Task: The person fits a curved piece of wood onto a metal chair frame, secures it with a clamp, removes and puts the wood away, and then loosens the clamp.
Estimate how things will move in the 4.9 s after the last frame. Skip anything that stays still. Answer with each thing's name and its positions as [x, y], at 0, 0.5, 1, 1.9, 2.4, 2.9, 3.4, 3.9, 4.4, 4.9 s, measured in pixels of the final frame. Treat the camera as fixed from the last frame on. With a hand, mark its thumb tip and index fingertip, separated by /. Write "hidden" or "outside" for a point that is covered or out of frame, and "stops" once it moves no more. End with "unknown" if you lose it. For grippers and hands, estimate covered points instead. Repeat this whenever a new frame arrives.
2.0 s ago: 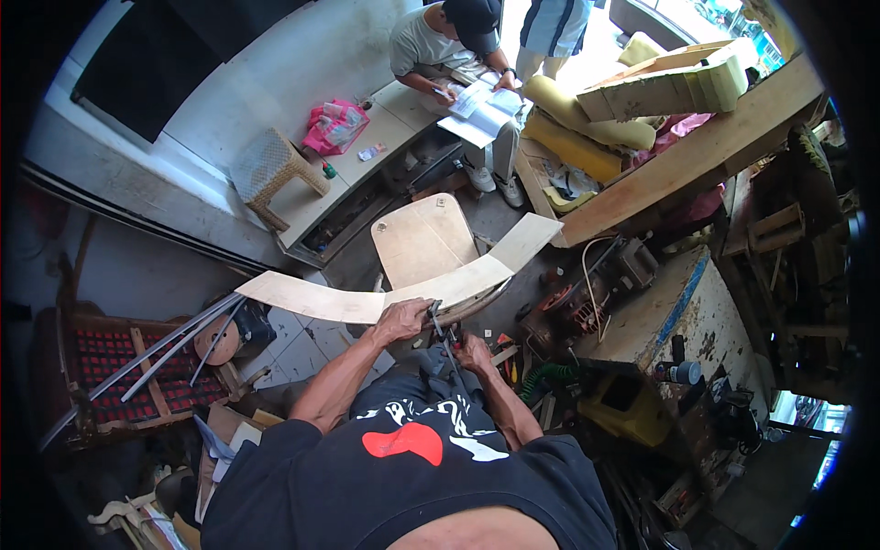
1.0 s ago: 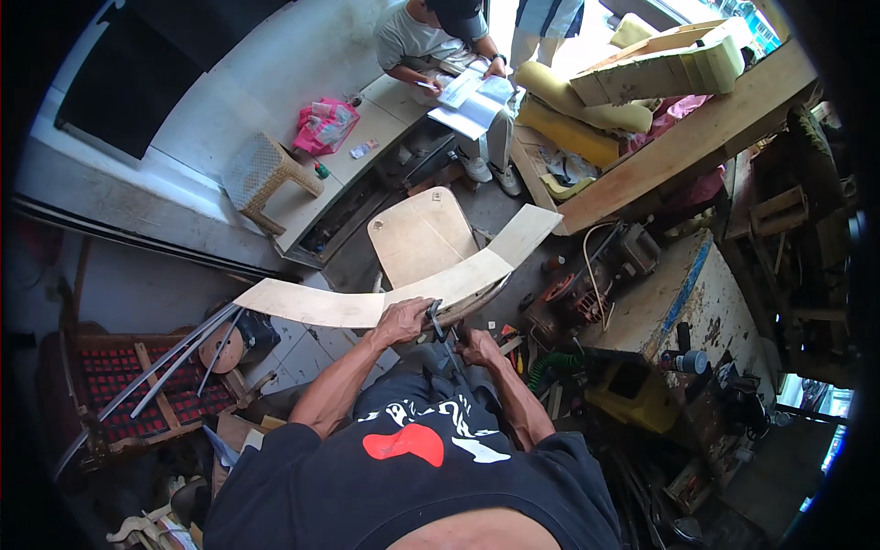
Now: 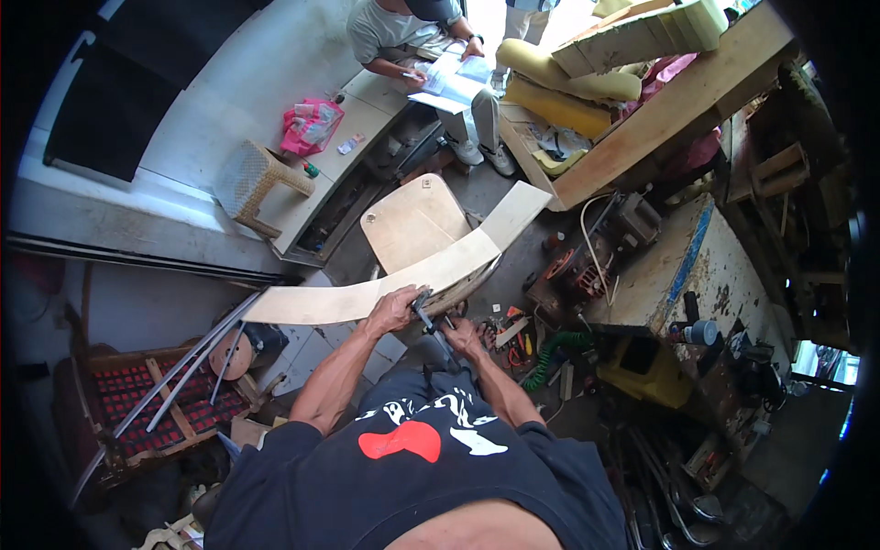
curved plywood strip: [410, 280] [415, 277] [406, 264] [229, 261] [203, 325] [181, 304] [179, 310] [214, 312] stops
metal bar clamp with red handle: [433, 327] [429, 333] [434, 332] [511, 258] [355, 242] [244, 269] [241, 264] [233, 265] [262, 264] [284, 285]
left hand: [408, 309]/[428, 288] [415, 311]/[428, 286] [393, 276]/[410, 259] [253, 319]/[247, 309] [183, 336]/[176, 335] [169, 296]/[156, 310] [139, 320]/[142, 338] [211, 318]/[214, 321] [268, 263]/[280, 253] [279, 265]/[288, 269]
right hand: [441, 322]/[446, 323] [442, 326]/[447, 322] [453, 338]/[454, 337] [501, 267]/[497, 271] [348, 241]/[356, 245] [241, 272]/[253, 271] [238, 269]/[248, 263] [227, 273]/[242, 259] [237, 269]/[250, 258] [294, 292]/[306, 293]

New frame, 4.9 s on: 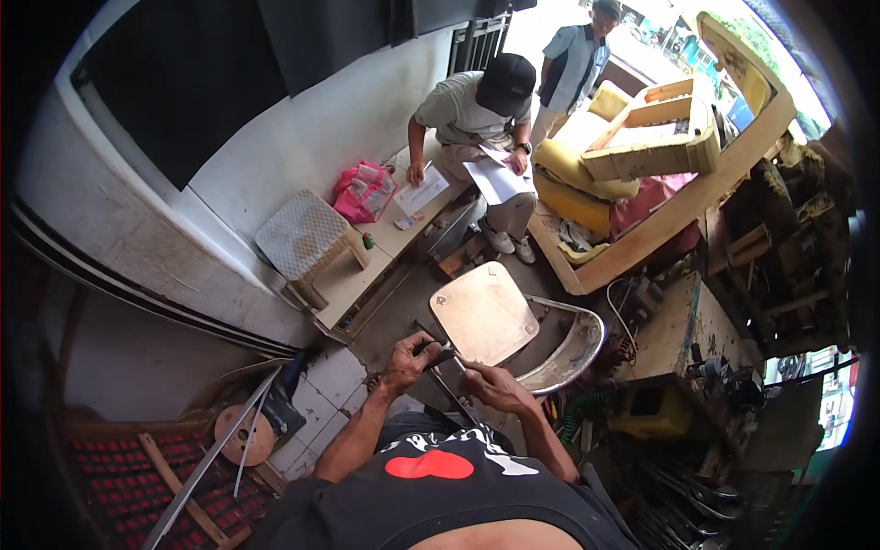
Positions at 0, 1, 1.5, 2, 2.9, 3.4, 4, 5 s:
metal bar clamp with red handle: [443, 368] [438, 337] [419, 283] [420, 271] [404, 261] [411, 260] [413, 237] [425, 206]
left hand: [443, 347]/[444, 351] [421, 301]/[425, 314] [416, 245]/[423, 259] [424, 234]/[430, 250] [406, 224]/[411, 238] [419, 222]/[423, 236] [421, 197]/[424, 212] [419, 164]/[432, 173]
right hand: [465, 376]/[465, 376] [457, 342]/[460, 337] [438, 292]/[435, 299] [440, 283]/[435, 292] [420, 268]/[430, 268] [429, 266]/[431, 275] [438, 264]/[429, 276] [413, 250]/[403, 258]

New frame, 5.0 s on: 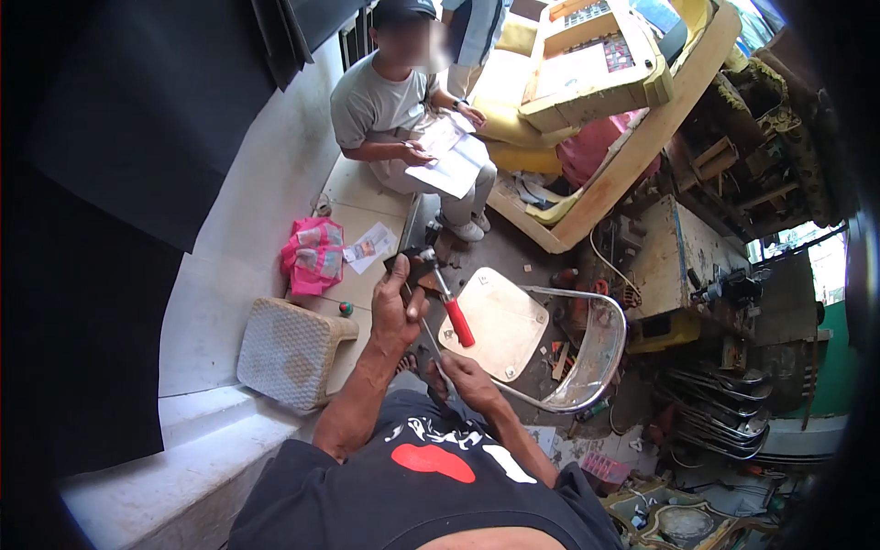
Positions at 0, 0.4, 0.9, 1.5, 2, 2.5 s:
metal bar clamp with red handle: [429, 305] [432, 327] [429, 331] [434, 337] [431, 344] [436, 350]
left hand: [398, 257]/[418, 260] [421, 275]/[436, 282] [409, 285]/[424, 289] [422, 295]/[431, 300] [426, 311]/[436, 312] [436, 337]/[447, 336]
right hand: [441, 361]/[428, 365] [451, 352]/[435, 348] [464, 335]/[435, 352] [469, 338]/[446, 344] [471, 341]/[447, 347] [466, 355]/[455, 362]

